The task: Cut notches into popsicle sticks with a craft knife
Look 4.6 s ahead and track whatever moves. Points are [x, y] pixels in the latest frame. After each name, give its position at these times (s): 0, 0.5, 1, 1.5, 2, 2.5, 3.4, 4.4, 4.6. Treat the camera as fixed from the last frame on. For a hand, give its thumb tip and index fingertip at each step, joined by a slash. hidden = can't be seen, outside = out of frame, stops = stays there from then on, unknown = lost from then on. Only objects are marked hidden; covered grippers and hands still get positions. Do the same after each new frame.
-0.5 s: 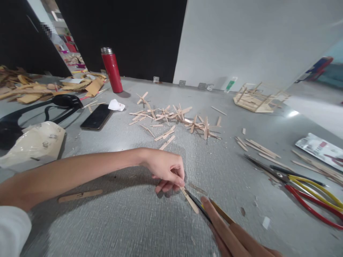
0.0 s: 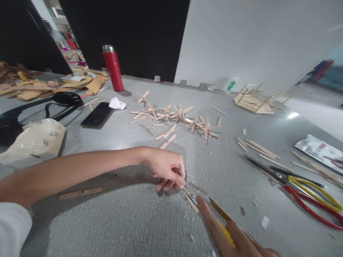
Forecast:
wooden popsicle stick: [188, 197] [195, 178] [196, 176] [196, 177] [195, 166] [192, 163] [192, 163] [210, 212] [211, 213]
large yellow utility knife: hidden [236, 204] [224, 195] [242, 179] [259, 184] [262, 197] [243, 204] [281, 173] [278, 172]
slim yellow craft knife: [225, 216] [225, 216] [225, 216] [243, 209] [260, 203] [260, 184] stops
left hand: [184, 186]/[175, 191] [190, 178]/[185, 182] [193, 178]/[185, 182] [202, 184]/[186, 183] [204, 173]/[187, 174] [201, 169]/[187, 171] [196, 168]/[186, 171] [203, 221]/[198, 223] [209, 217]/[211, 213]

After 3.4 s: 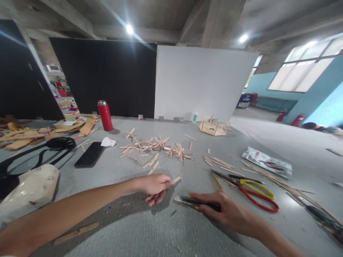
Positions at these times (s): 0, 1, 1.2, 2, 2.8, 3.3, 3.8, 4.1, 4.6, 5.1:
wooden popsicle stick: [172, 182] [185, 216] [186, 217] [190, 209] stops
large yellow utility knife: [206, 204] [215, 174] [216, 174] [230, 217] [224, 213] [221, 219] [229, 210] [236, 203] [229, 215] [229, 215]
left hand: [175, 185]/[168, 189] [181, 225]/[179, 229] [185, 220]/[187, 218] [188, 236]/[198, 213] [188, 234]/[197, 211] stops
right hand: [201, 207]/[190, 194] [207, 177]/[212, 162] [203, 178]/[206, 177] [195, 200]/[200, 209] [194, 196]/[197, 210] [191, 202]/[198, 215] [193, 197]/[197, 210] [203, 195]/[206, 204] [196, 202]/[200, 213] [197, 200]/[200, 212]

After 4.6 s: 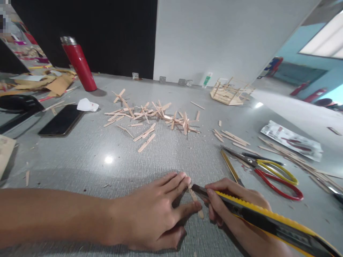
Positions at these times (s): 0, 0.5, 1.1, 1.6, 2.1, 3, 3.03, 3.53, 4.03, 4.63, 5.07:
wooden popsicle stick: [195, 199] [196, 199] [195, 200] [195, 200] [195, 200] [196, 202] [196, 202] [195, 200] [194, 200] [195, 200] [182, 210]
large yellow utility knife: [260, 219] [263, 223] [269, 213] [251, 183] [269, 212] [244, 178] [244, 178] [253, 189] [256, 192] [260, 196] [267, 219]
left hand: [188, 232]/[202, 201] [188, 234]/[203, 201] [187, 232]/[203, 203] [185, 232]/[202, 204] [186, 230]/[203, 203] [184, 225]/[202, 205] [184, 225]/[202, 206] [186, 227]/[201, 204] [184, 225]/[200, 203] [186, 228]/[202, 204] [179, 200]/[178, 209]
right hand: [206, 192]/[208, 204] [207, 191]/[209, 204] [204, 189]/[210, 205] [203, 177]/[212, 177] [219, 182]/[209, 188] [216, 170]/[209, 179] [216, 171]/[208, 179] [210, 178]/[209, 198] unknown

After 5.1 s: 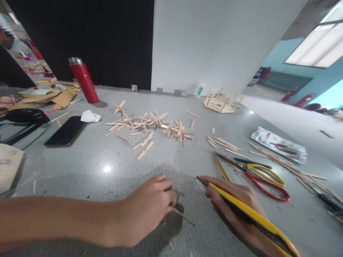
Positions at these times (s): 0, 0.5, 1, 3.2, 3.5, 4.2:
wooden popsicle stick: [177, 212] [179, 170] [182, 175] [172, 198] stops
large yellow utility knife: [247, 214] [236, 204] [230, 199] [242, 192] stops
left hand: [174, 202]/[174, 211] [175, 165]/[176, 194] [189, 176]/[194, 191] [166, 196]/[159, 206] stops

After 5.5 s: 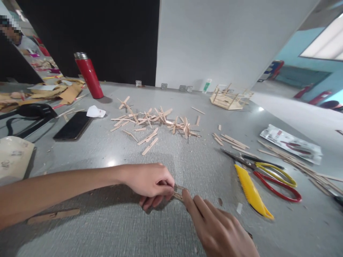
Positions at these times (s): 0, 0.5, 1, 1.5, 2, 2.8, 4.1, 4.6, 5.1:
slim yellow craft knife: [220, 216] [218, 214] [194, 205] [191, 200] [189, 196] [190, 195] [193, 200] [198, 204] [216, 216]
right hand: [207, 216]/[184, 192] [208, 217]/[184, 192] [204, 216]/[186, 191] [213, 218]/[186, 192] [197, 205]/[187, 190] [211, 209]/[191, 197] [205, 216]/[186, 189] [208, 213]/[188, 192] [206, 215]/[187, 196]

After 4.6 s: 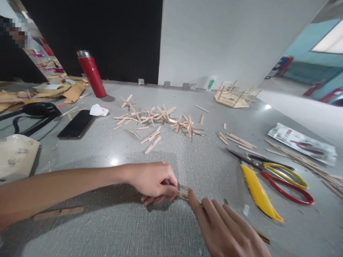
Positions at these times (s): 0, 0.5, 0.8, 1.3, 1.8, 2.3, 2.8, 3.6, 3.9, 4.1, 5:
slim yellow craft knife: [203, 205] [223, 218] [222, 217] [223, 218] [222, 219] [224, 220] [223, 216] [223, 215] [222, 215] [221, 217] hidden

